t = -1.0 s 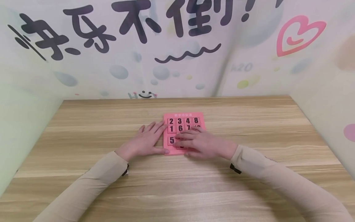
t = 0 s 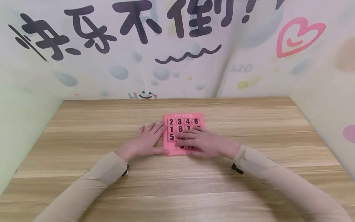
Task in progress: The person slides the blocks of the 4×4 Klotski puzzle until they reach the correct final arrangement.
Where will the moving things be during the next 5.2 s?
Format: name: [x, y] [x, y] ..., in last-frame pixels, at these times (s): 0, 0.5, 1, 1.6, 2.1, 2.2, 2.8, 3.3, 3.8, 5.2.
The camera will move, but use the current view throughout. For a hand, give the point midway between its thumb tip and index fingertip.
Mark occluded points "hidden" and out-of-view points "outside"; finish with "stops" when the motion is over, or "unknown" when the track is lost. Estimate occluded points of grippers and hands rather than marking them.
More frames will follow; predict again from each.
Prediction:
pink number 9 tile: [181, 146] [181, 146] [181, 146] [181, 145] [179, 146] [178, 146] [173, 146] stops

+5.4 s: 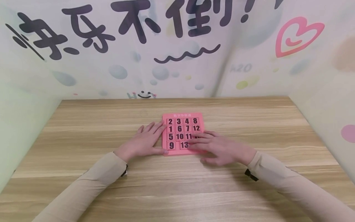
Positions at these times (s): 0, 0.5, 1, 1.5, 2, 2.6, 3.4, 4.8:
pink number 14 tile: [199, 145] [199, 145] [199, 145] [199, 145] [199, 145] [199, 144] [194, 145] [189, 146]
right hand: [194, 153] [190, 154] [190, 153] [196, 149] [203, 147] [207, 151] [203, 152] [199, 154]

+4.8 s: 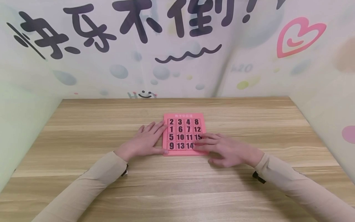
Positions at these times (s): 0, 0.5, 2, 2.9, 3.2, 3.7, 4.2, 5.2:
pink number 15 tile: [198, 137] [198, 136] [198, 141] [199, 144] stops
right hand: [200, 154] [204, 144] [206, 147] [206, 149] [205, 142] [202, 137] [201, 134] [203, 141]

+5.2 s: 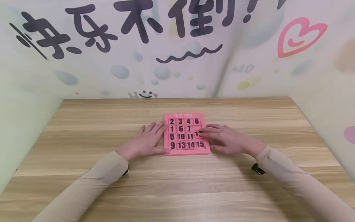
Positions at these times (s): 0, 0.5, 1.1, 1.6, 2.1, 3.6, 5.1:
pink number 8 tile: [197, 121] [197, 121] [197, 121] [197, 121] [197, 121] [197, 125] [198, 128]
right hand: [204, 141] [204, 142] [201, 137] [201, 132] [201, 128] [200, 131] [198, 130]

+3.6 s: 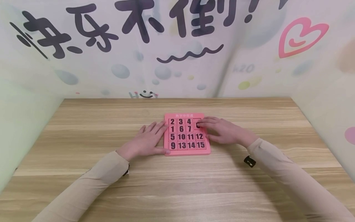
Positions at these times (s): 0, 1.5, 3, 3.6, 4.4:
pink number 4 tile: [189, 121] [189, 121] [192, 121] [197, 121] hidden
right hand: [201, 131] [198, 130] [193, 128] [198, 128] [197, 127]

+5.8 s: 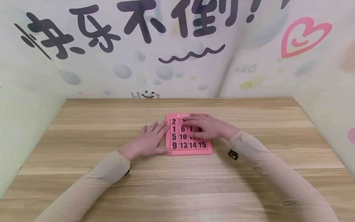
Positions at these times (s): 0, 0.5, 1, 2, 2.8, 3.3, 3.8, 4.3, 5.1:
pink number 2 tile: [174, 121] [174, 121] [174, 121] [174, 121] [174, 121] [174, 121] [176, 121] [180, 122] [182, 121]
right hand: [185, 129] [190, 129] [192, 129] [188, 128] [179, 122] [177, 127] [178, 127] [182, 128] [184, 128]

